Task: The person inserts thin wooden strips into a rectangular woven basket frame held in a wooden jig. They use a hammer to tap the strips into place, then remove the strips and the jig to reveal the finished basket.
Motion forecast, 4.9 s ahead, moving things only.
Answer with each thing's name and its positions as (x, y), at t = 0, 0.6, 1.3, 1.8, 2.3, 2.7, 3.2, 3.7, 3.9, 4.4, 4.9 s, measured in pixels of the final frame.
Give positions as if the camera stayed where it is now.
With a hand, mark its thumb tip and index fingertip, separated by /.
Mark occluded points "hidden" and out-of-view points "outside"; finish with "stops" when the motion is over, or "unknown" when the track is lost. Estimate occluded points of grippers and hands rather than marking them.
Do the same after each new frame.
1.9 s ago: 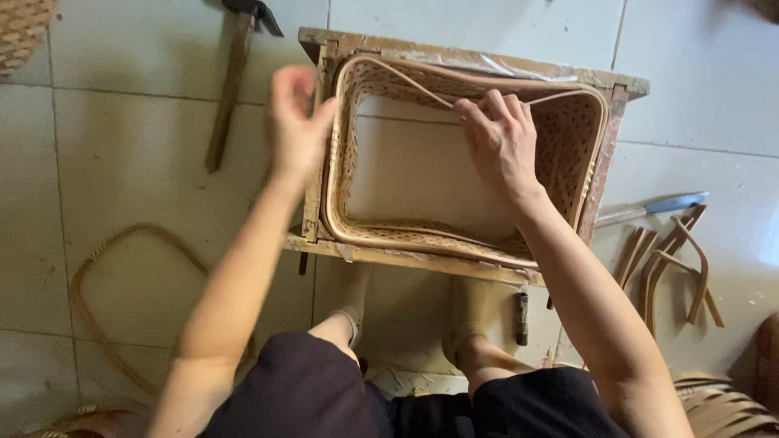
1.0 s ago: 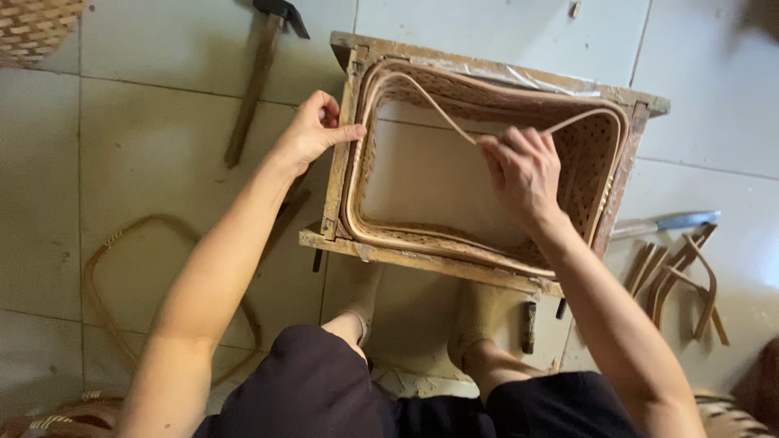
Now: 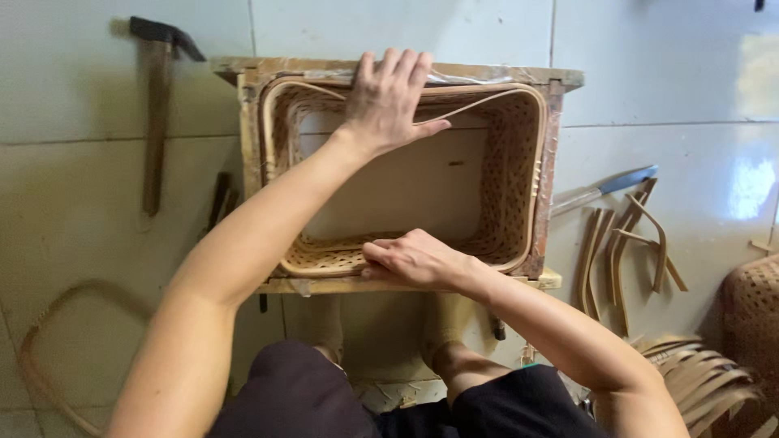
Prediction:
wooden jig frame: (402, 176) (402, 176) (402, 176) (402, 176) (402, 176) (402, 176) (402, 176) (402, 176) (402, 176) (383, 162) (373, 102)
rectangular woven basket: (402, 174) (402, 174) (402, 174) (402, 174) (402, 174) (402, 174) (402, 174) (402, 174) (402, 174) (381, 157) (365, 97)
bamboo rim hoop: (402, 176) (405, 179) (393, 163) (401, 170) (413, 175) (398, 171) (404, 163) (413, 166) (418, 176) (418, 176) (395, 103)
left hand: (450, 122)/(418, 58) (453, 120)/(413, 71) (422, 180)/(425, 153) (423, 252)/(422, 246) (418, 289)/(426, 246) (414, 275)/(421, 243) (428, 166)/(422, 131) (461, 110)/(426, 63) (444, 122)/(429, 45) (385, 253)/(413, 237) (391, 245)/(412, 229)
right hand: (366, 274)/(379, 260) (364, 260)/(377, 249) (499, 252)/(501, 241) (514, 255)/(519, 247) (331, 183)/(335, 180) (274, 161)/(285, 177) (271, 165)/(283, 179) (284, 174)/(271, 165) (340, 165)/(332, 150) (513, 276)/(523, 250) (550, 261)/(546, 250)

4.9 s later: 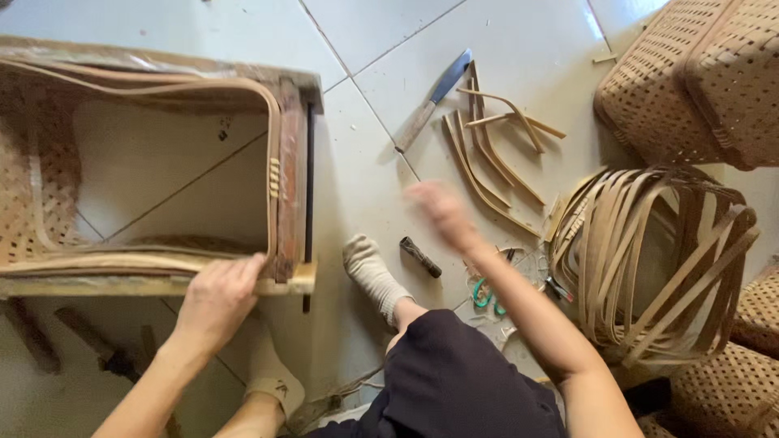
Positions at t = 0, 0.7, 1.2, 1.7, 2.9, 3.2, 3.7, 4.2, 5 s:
wooden jig frame: (128, 173) (164, 247) (129, 273) (129, 273) (129, 273) (129, 273) (147, 262) (10, 371) (10, 371)
rectangular woven basket: (122, 170) (165, 246) (132, 268) (132, 268) (132, 268) (132, 268) (148, 260) (18, 363) (18, 363)
bamboo rim hoop: (122, 170) (160, 249) (132, 268) (132, 268) (132, 268) (132, 268) (148, 260) (18, 363) (18, 363)
long bent bamboo strip: (489, 144) (527, 175) (121, 274) (144, 249) (146, 209) (164, 217) stops
long bent bamboo strip: (472, 185) (472, 185) (472, 185) (472, 185) (472, 185) (472, 185) (472, 185) (479, 205) (166, 281)
left hand: (252, 284)/(262, 259) (304, 291)/(295, 262) (220, 279)/(222, 262) (225, 262)/(213, 245) (249, 216)/(255, 223) (278, 260)/(279, 247) (313, 320)/(313, 281) (275, 318)/(266, 273) (255, 298)/(256, 287)
right hand: (422, 205)/(412, 198) (534, 151)/(526, 153) outside unknown

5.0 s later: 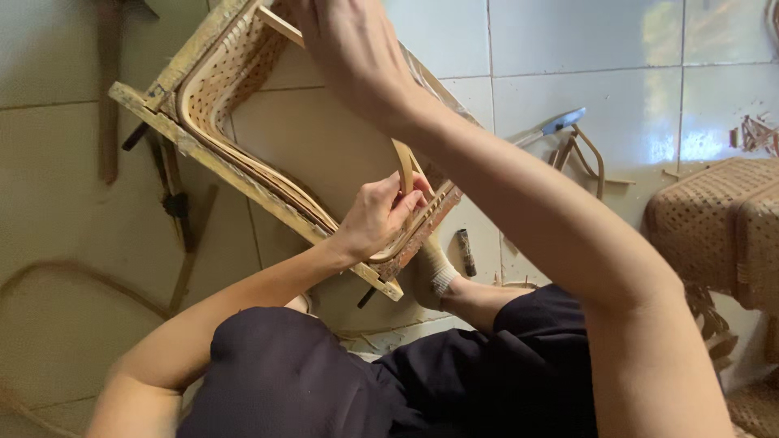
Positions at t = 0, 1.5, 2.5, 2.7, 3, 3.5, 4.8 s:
wooden jig frame: (307, 131) (307, 131) (307, 131) (307, 131) (366, 127) (359, 84) (391, 106)
rectangular woven basket: (310, 128) (310, 128) (310, 128) (310, 128) (368, 124) (359, 79) (390, 103)
bamboo rim hoop: (310, 128) (310, 128) (310, 128) (310, 128) (367, 124) (355, 79) (390, 103)
hammer with wooden handle: (108, 79) (108, 79) (108, 79) (108, 79) (108, 79) (108, 79) (88, 79)
long bent bamboo strip: (396, 136) (392, 156) (345, 132) (339, 136) (391, 96) stops
left hand: (419, 194)/(422, 186) (413, 188)/(415, 183) (393, 180)/(396, 188) (395, 177)/(369, 194) (327, 236)/(357, 182) (347, 204)/(378, 158) (109, 150)/(110, 153)

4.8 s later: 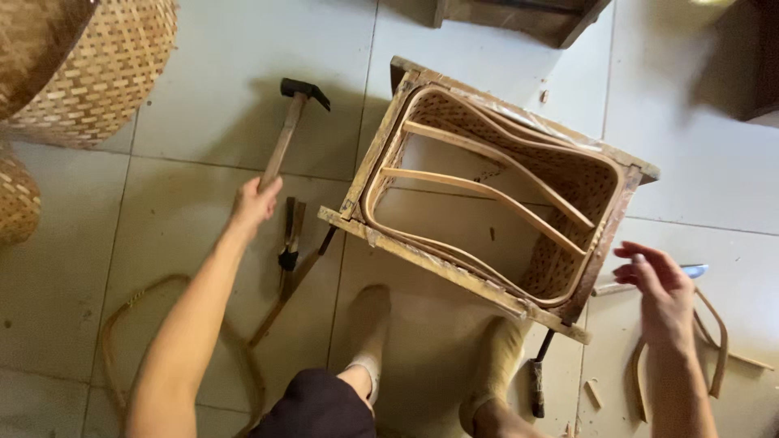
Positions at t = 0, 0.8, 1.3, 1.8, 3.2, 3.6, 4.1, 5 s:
wooden jig frame: (489, 200) (489, 200) (491, 188) (494, 197) (478, 194) (477, 191) (473, 197) (491, 200)
rectangular woven basket: (489, 197) (489, 197) (492, 186) (493, 196) (477, 193) (476, 189) (471, 196) (492, 199)
hammer with wooden handle: (284, 140) (670, 312) (614, 345) (625, 351) (659, 189) (648, 172) (659, 217) (480, 126)
left hand: (279, 185)/(277, 188) (489, 316)/(513, 264) (467, 277)/(486, 243) (486, 291)/(499, 257) (525, 154)/(512, 115) (521, 145)/(512, 114) (520, 152)/(509, 117) (385, 216)/(377, 198)
right hand: (636, 261)/(627, 246) (653, 313)/(655, 295) (596, 358)/(620, 337) (607, 356)/(625, 338) (641, 213)/(668, 183) (634, 199)/(658, 163) (638, 239)/(666, 209) (485, 163)/(489, 119)

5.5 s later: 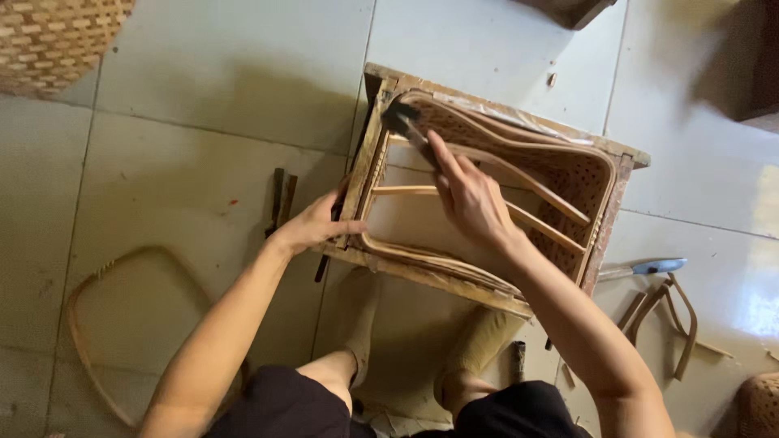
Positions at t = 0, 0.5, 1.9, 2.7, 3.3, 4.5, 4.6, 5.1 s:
wooden jig frame: (484, 197) (486, 199) (481, 190) (505, 190) stops
rectangular woven basket: (487, 195) (486, 196) (481, 188) (506, 188) stops
bamboo rim hoop: (487, 195) (487, 195) (461, 189) (476, 182) (476, 183) (482, 186) (481, 187) (479, 191)
hammer with wooden handle: (426, 146) (409, 220) (579, 331) (650, 344) stops
short bent bamboo strip: (751, 310) (751, 310) (751, 310) (751, 310) (751, 310) (753, 273) (739, 230) (609, 218)
left hand: (363, 224)/(352, 179) (356, 206)/(357, 181) (534, 146)/(513, 100) (532, 132)/(527, 117) (519, 135)/(512, 131) (468, 299)/(495, 265) (469, 299)/(494, 267) (469, 301)/(487, 271)
right hand: (436, 175)/(434, 130) (424, 243)/(416, 200) (556, 339)/(576, 334) (633, 214)/(654, 199) (613, 163)/(615, 148) (748, 216)/(724, 209) (701, 186)/(678, 176) (593, 153)/(581, 153)

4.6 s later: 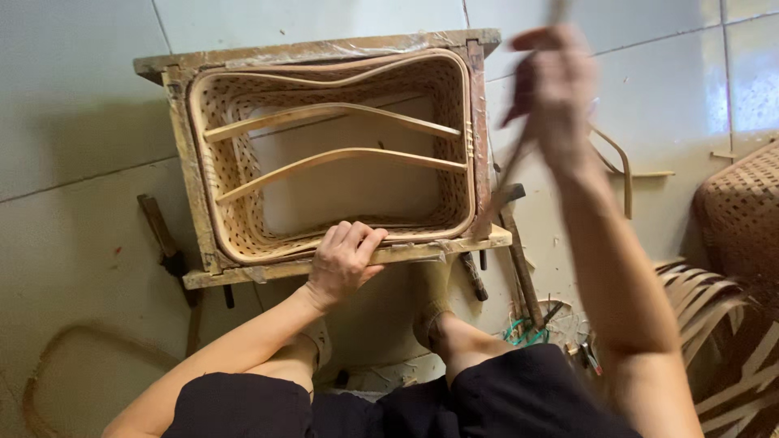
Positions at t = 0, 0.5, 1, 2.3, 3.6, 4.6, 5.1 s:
bamboo rim hoop: (331, 156) (331, 161) (325, 164) (325, 164) (343, 164) (345, 160) (325, 171)
short bent bamboo strip: (532, 122) (429, 152) stops
short bent bamboo strip: (574, 194) (574, 194) (574, 194) hidden (399, 166) (403, 158) (384, 162)
left hand: (380, 269)/(384, 230) (381, 271)/(381, 237) (379, 121)/(368, 89) (354, 226)/(347, 202) (372, 279)/(357, 247) (348, 77)/(347, 72) (309, 92)/(303, 82)
right hand: (536, 57)/(513, 55) (424, 66)/(418, 69) (408, 88)/(412, 97) (539, 100)/(531, 94) (388, 90)/(384, 93) (382, 109)/(387, 109) (520, 79)/(504, 84)

